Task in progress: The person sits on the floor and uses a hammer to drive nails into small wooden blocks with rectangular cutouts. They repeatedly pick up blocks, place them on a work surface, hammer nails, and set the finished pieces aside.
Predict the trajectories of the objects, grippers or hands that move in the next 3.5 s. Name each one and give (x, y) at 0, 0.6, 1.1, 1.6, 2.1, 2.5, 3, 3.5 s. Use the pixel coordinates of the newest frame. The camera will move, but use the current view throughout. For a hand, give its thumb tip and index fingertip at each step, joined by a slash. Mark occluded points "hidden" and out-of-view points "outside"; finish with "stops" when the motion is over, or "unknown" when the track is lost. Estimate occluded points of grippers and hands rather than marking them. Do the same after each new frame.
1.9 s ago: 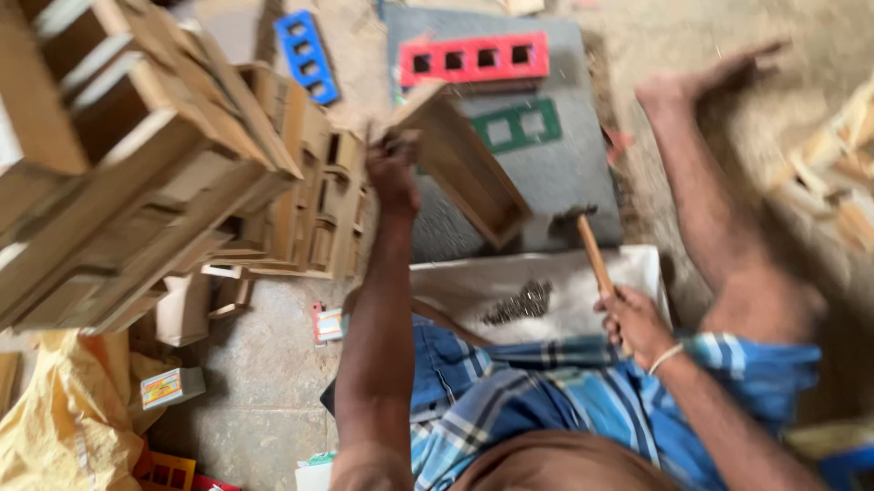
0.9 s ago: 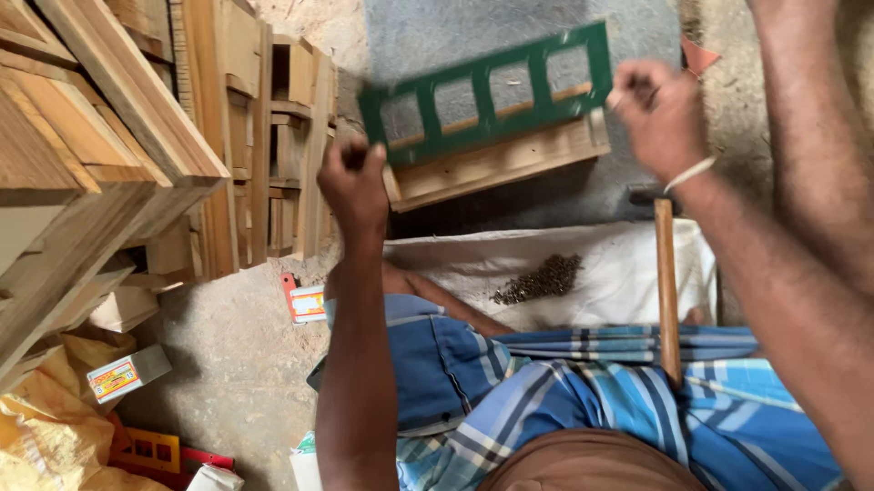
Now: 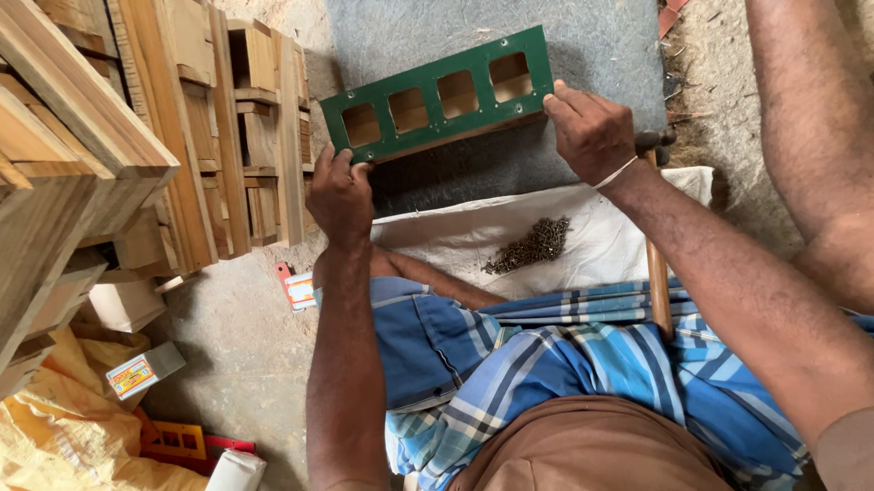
open wooden box: (440, 112) (446, 138) (465, 156) stops
green four-hole plate: (437, 97) (436, 125) (459, 131) stops
wooden-handled hammer: (655, 245) (655, 245) (644, 207) (643, 165) (638, 164) (636, 191) (633, 176) (609, 155)
left hand: (361, 166)/(348, 153) (373, 164)/(342, 147) (551, 239)/(557, 230) (552, 233)/(566, 204) (499, 169)/(488, 139) (501, 114)/(492, 77) (525, 114)/(513, 83) (532, 110)/(504, 65)

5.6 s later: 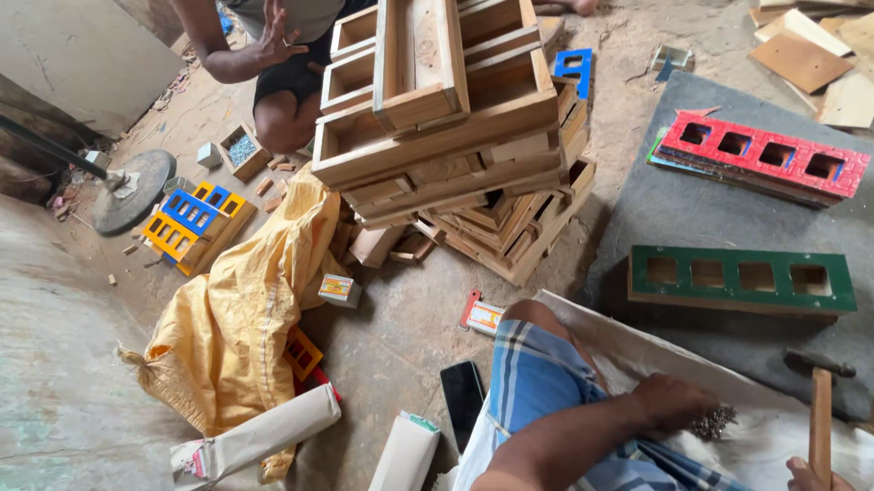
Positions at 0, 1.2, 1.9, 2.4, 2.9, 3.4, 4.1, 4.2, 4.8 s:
open wooden box: (737, 297) (737, 297) (737, 297) (737, 297) (737, 297) (757, 289) (687, 284) (687, 288) (650, 277)
green four-hole plate: (740, 278) (740, 278) (740, 278) (740, 278) (740, 278) (759, 276) (697, 266) (693, 275) (658, 265)
wooden-handled hammer: (821, 426) (819, 454) (741, 369) outside (743, 372) (844, 454) (813, 435) (817, 439) (767, 403)
left hand: (711, 422)/(721, 415) (638, 295)/(640, 282) (663, 310)/(659, 277) (642, 293)/(623, 258) (636, 288)/(611, 266) (734, 318)/(741, 262) (643, 272)/(630, 295) (641, 282)/(626, 307) (584, 263)/(549, 254)
right hand: (777, 438)/(783, 468) (806, 479)/(785, 485) (743, 422)/(756, 423) (824, 432)/(829, 426) (744, 408)/(768, 407) outside (788, 454)/(780, 477) (792, 459)/(783, 481) (746, 421)/(739, 436)

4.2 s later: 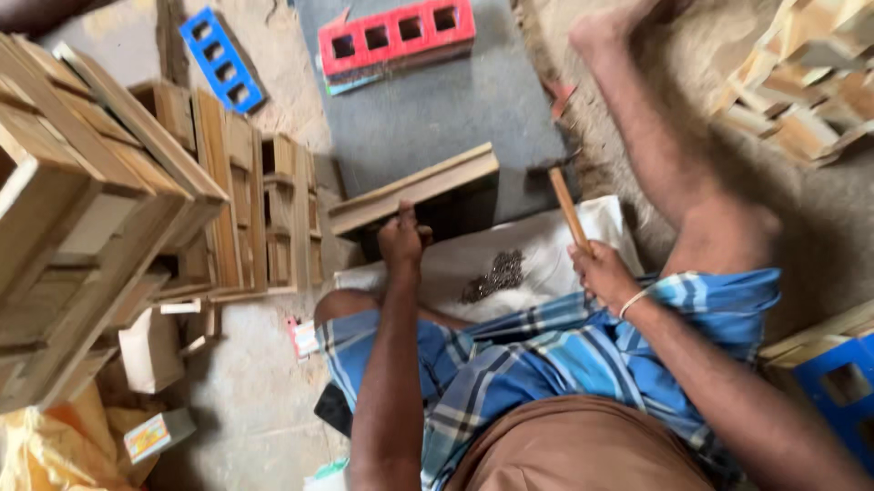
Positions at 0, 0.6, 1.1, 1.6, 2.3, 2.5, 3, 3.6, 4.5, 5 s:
wooden-handled hammer: (572, 221) (535, 220) (533, 188) (541, 206) (544, 195) (527, 207) (536, 204) (541, 213) (558, 190) (569, 207)
left hand: (399, 200)/(408, 226) (350, 216)/(318, 232) (367, 190)/(315, 187) (365, 222)/(345, 228) (359, 218)/(325, 222) (452, 250)/(446, 235) (499, 263)/(500, 255) (451, 188)/(443, 168) (463, 192)/(439, 159) (434, 199)/(425, 153)
right hand: (569, 247)/(574, 265) (531, 244)/(536, 257) (536, 220)/(535, 228) (546, 230)/(548, 243) (542, 227)/(544, 238) (526, 232)/(528, 237) (533, 232)/(537, 240) (540, 239)/(543, 250) (565, 242)/(573, 235) (542, 228)/(559, 205)

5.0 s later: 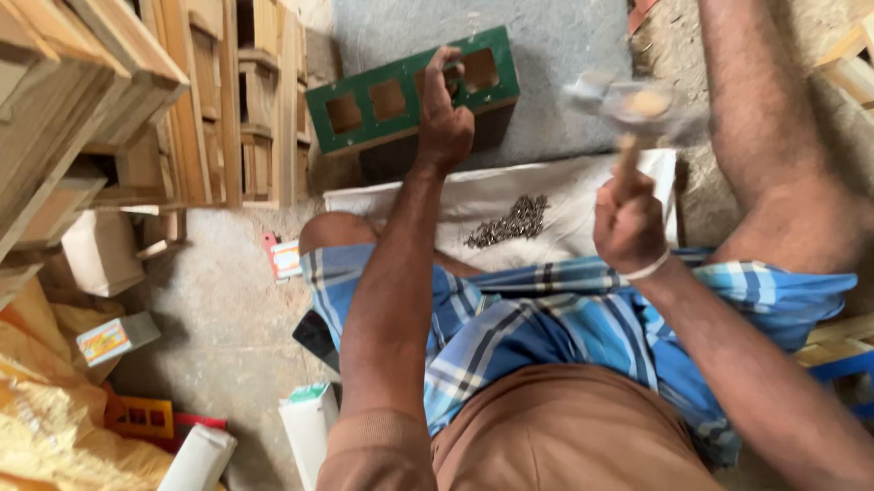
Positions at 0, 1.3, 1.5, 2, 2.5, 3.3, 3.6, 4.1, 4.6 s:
wooden-handled hammer: (630, 157) (601, 171) (601, 172) (599, 170) (597, 170) (549, 178) (510, 159) (669, 122) (586, 157)
left hand: (455, 114)/(455, 49) (518, 209)/(521, 201) (510, 202)/(511, 197) (497, 215)/(511, 201) (493, 204)/(498, 181) (442, 131)/(415, 93) (447, 132)/(410, 92) (413, 129)/(365, 103) (434, 132)/(409, 109)
right hand: (590, 177)/(617, 151) (592, 208)/(595, 215) (589, 208)/(594, 215) (585, 210)/(589, 218) (586, 209)/(589, 219) (561, 225)/(567, 238) (534, 207)/(549, 194) (593, 198)/(602, 173) (586, 227)/(585, 219)

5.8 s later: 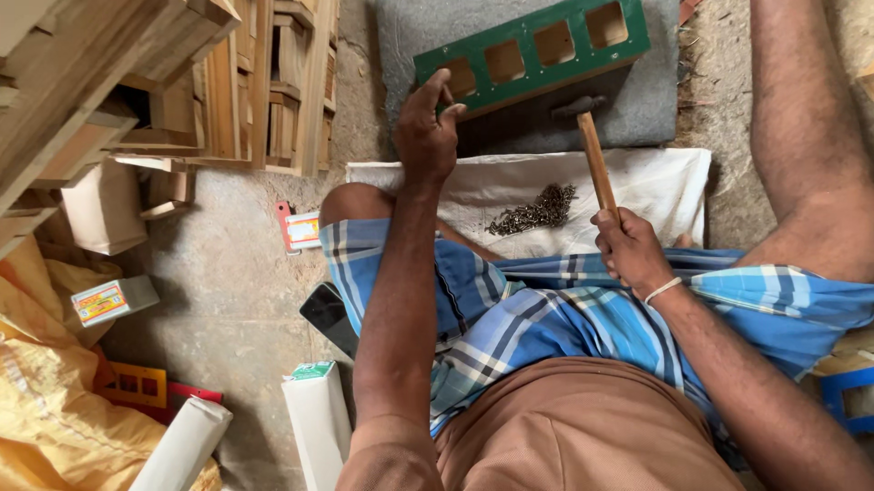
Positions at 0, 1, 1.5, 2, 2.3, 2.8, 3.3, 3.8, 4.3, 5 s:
open wooden box: (533, 68) (533, 68) (533, 68) (532, 74) (601, 48) (808, 343) outside hidden hidden hidden
green four-hole plate: (530, 55) (530, 55) (530, 55) (533, 54) (613, 80) (809, 327) outside hidden hidden hidden
wooden-handled hammer: (598, 175) (648, 107) (628, 119) (631, 184) (631, 185) (651, 222) (651, 222) (651, 222) (651, 222) (681, 201)
open wooden box: hidden hidden hidden hidden hidden hidden hidden outside outside (488, 92)
left hand: (459, 108)/(446, 72) (451, 106)/(424, 75) (447, 104)/(407, 80) (460, 120)/(433, 35) (525, 161)/(551, 100) (470, 187)/(451, 152) (470, 223)/(456, 177) (475, 208)/(466, 157) outside (460, 138)/(458, 107)
right hand: (602, 214)/(592, 229) (640, 185)/(643, 178) (594, 173)/(608, 158) (636, 230)/(633, 253) (650, 170)/(623, 154) (833, 387)/(825, 357) outside unknown

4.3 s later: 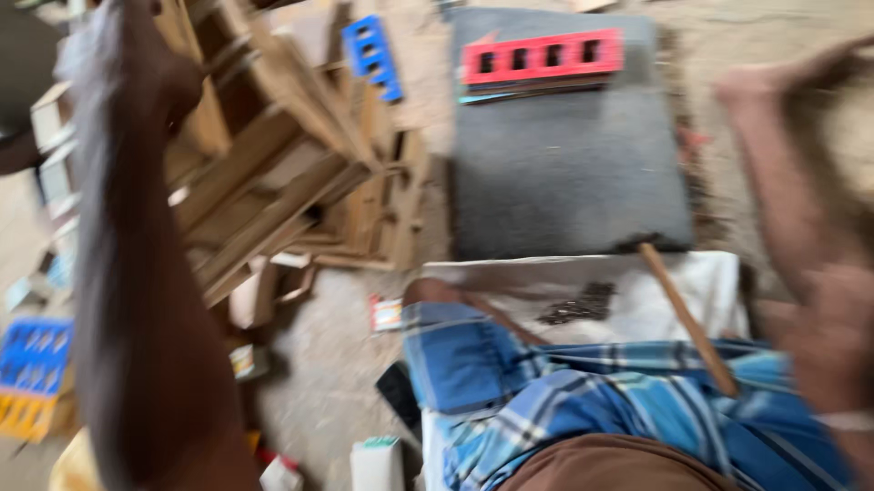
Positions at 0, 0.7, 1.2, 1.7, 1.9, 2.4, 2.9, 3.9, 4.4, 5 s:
wooden-handled hammer: (686, 314) (699, 294) (687, 287) (682, 248) stops
open wooden box: (184, 68) (533, 218) (536, 219) (539, 207) (539, 203) (526, 203) stops
red four-hole plate: (541, 57) (541, 57) (541, 57) (541, 57) (541, 57) (542, 99) (552, 129) (519, 194) stops
stack of colored four-hole plates: (541, 80) (541, 80) (541, 80) (541, 80) (541, 80) (540, 112) (551, 146) (551, 135) stops
left hand: (210, 63)/(172, 3) (512, 251)/(510, 229) (554, 253)/(520, 194) (566, 248)/(532, 188) (568, 247)/(535, 188) (579, 244)/(538, 189) (577, 240)/(539, 179) (462, 235)/(449, 221) (466, 236)/(433, 212) (568, 303)/(577, 283)
right hand: (729, 326)/(775, 293) (675, 314)/(677, 300) (658, 313)/(655, 323) (680, 227)/(703, 179) (588, 122)/(605, 35) (585, 133)/(572, 73) (593, 154)/(579, 92) (601, 209)/(602, 204) (590, 232)/(604, 212) (598, 309)/(588, 296)

